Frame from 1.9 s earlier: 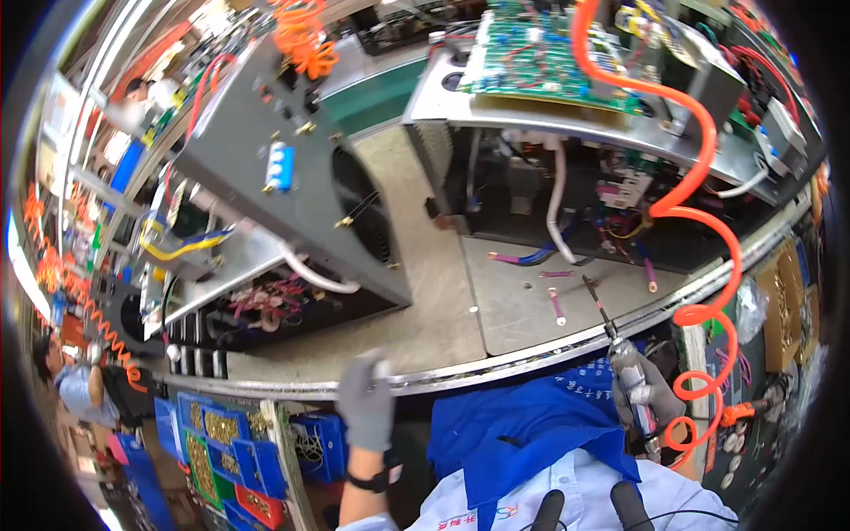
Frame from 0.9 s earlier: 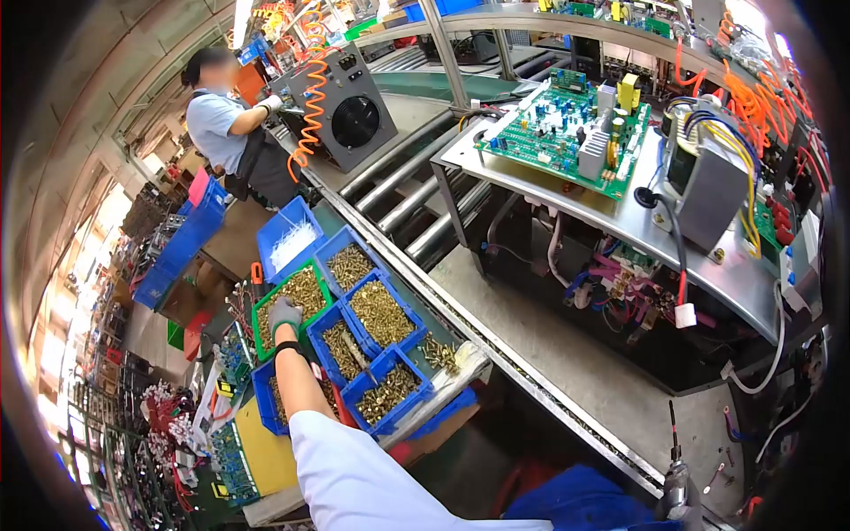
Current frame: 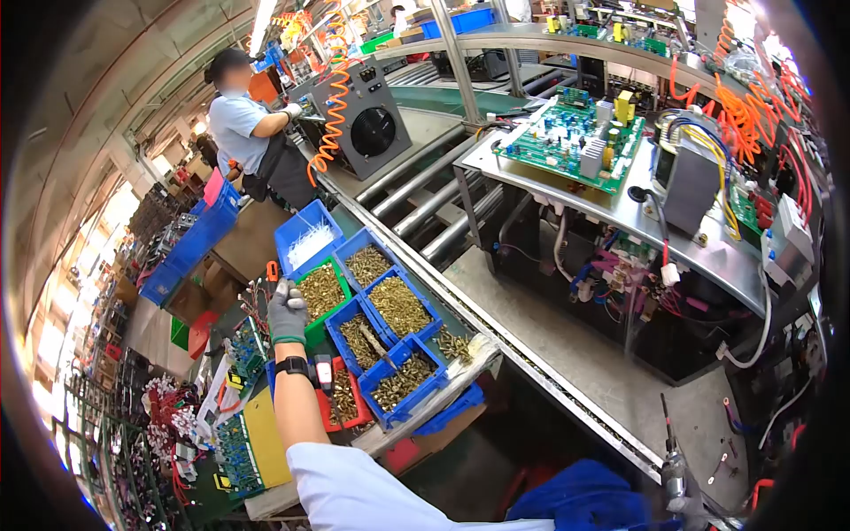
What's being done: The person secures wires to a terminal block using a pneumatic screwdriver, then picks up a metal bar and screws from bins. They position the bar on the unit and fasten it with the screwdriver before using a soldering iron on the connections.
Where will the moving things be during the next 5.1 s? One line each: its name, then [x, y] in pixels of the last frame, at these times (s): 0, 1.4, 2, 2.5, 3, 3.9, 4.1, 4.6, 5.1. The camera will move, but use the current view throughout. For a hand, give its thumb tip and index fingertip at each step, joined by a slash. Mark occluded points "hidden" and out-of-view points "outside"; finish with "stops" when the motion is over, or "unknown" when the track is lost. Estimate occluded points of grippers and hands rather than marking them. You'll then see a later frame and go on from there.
short purple jumper wire: [733, 447] [733, 447] [733, 447] [733, 447] [751, 447] hidden hidden hidden hidden
small bunch of brass screws: [294, 295] [738, 472] stops
left hand: [281, 282]/[286, 282] [746, 478]/[739, 487] [744, 473]/[731, 481] [734, 443]/[738, 432] [727, 453]/[732, 446] unknown

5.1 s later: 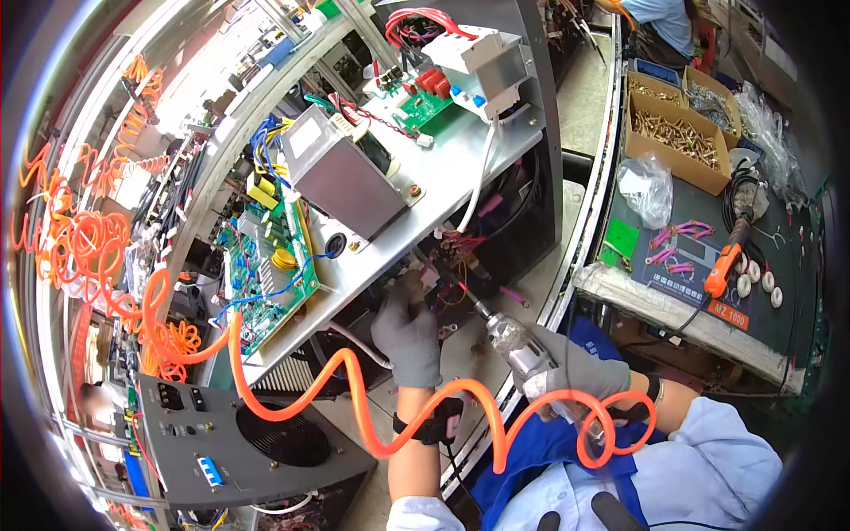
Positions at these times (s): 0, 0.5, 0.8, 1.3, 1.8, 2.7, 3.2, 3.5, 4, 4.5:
pneumatic screwdriver: [525, 354] [554, 375] [567, 399] [576, 399] [577, 406] [562, 416] [574, 414] [571, 422] [584, 399] [603, 358]
short purple jumper wire: [418, 277] [403, 292] stops
short purple jumper wire: [466, 393] [466, 393] [466, 393] [466, 393] [466, 393] [462, 391] [461, 390] [461, 383] [476, 369] hidden
left hand: [411, 291]/[411, 274] [418, 333]/[413, 316] [445, 360]/[451, 340] [448, 342]/[455, 330] [454, 350]/[462, 344] [460, 379]/[466, 387] [464, 389]/[455, 392] [465, 387]/[458, 388] [485, 363]/[481, 357] [487, 294]/[464, 271]
right hand: [527, 391]/[512, 353] [557, 420]/[529, 358] [578, 451]/[538, 395] [590, 458]/[547, 405] [593, 451]/[553, 396] [589, 452]/[550, 406] [578, 458]/[541, 413] [582, 457]/[547, 413] [595, 441]/[566, 385] [607, 419]/[593, 330]

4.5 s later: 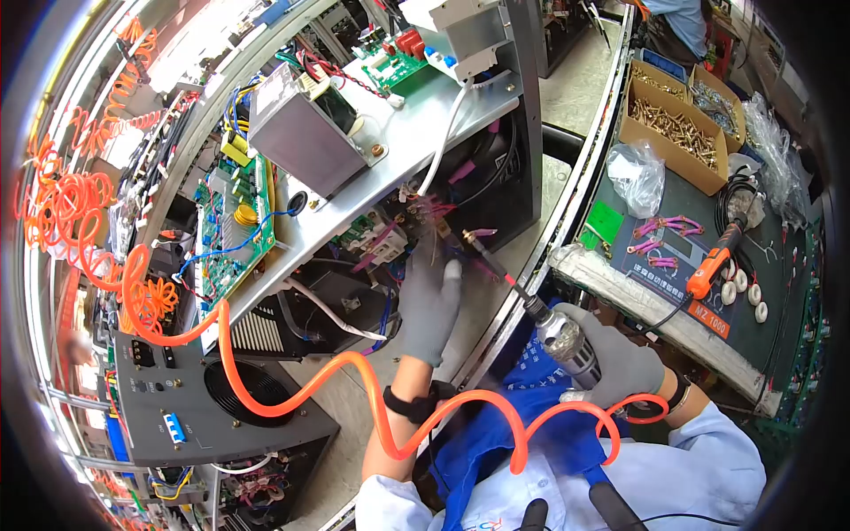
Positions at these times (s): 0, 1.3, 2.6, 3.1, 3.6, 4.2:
pneumatic screwdriver: [568, 345] [475, 384] [501, 327] [501, 318] [491, 325] [489, 324]
left hand: [453, 263]/[432, 238] [431, 244]/[430, 248] [426, 237]/[422, 231] [389, 236]/[416, 242] [399, 234]/[422, 244] [396, 234]/[420, 242]
right hand: [566, 410]/[561, 313] [489, 445]/[458, 349] [498, 360]/[485, 320] [492, 361]/[480, 305] [485, 365]/[479, 311] [480, 361]/[476, 313]

